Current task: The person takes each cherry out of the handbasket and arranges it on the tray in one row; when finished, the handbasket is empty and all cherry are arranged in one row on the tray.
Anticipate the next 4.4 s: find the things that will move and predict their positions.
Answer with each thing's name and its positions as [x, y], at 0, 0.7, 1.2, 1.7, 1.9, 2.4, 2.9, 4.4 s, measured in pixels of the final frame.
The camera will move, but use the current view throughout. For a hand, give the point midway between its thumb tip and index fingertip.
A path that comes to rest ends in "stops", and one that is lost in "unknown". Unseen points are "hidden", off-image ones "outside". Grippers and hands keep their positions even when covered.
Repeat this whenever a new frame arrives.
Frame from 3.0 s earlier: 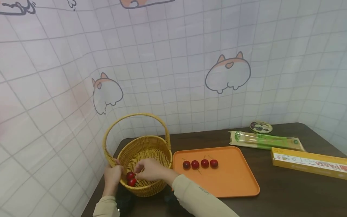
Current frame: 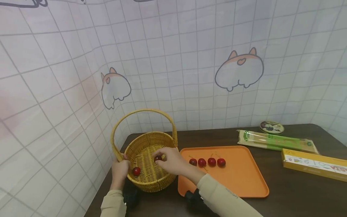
red cherry: [158, 159] [176, 153] [203, 146] [225, 143] [228, 144] [232, 147] [232, 157] [231, 162]
right hand: [155, 157] [175, 152] [199, 145] [222, 143] [224, 144] [228, 145] [226, 154] [227, 158]

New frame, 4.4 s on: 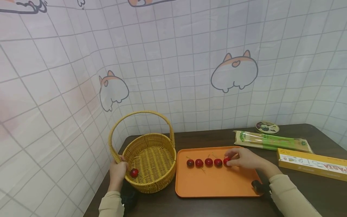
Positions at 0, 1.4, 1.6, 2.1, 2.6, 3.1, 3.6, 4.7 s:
red cherry: [134, 173] [134, 173] [134, 173] [134, 173] [134, 173] [137, 178] [138, 176] [199, 155]
right hand: [223, 158] [155, 164] [149, 167] [140, 173] [136, 173] [136, 178] [137, 175] [196, 154]

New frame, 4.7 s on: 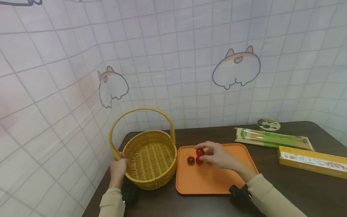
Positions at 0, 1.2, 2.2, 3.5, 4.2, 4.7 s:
red cherry: [200, 153] [240, 152] [238, 158] stops
right hand: [196, 152] [234, 151] [233, 157] [232, 155] [234, 148] [234, 143]

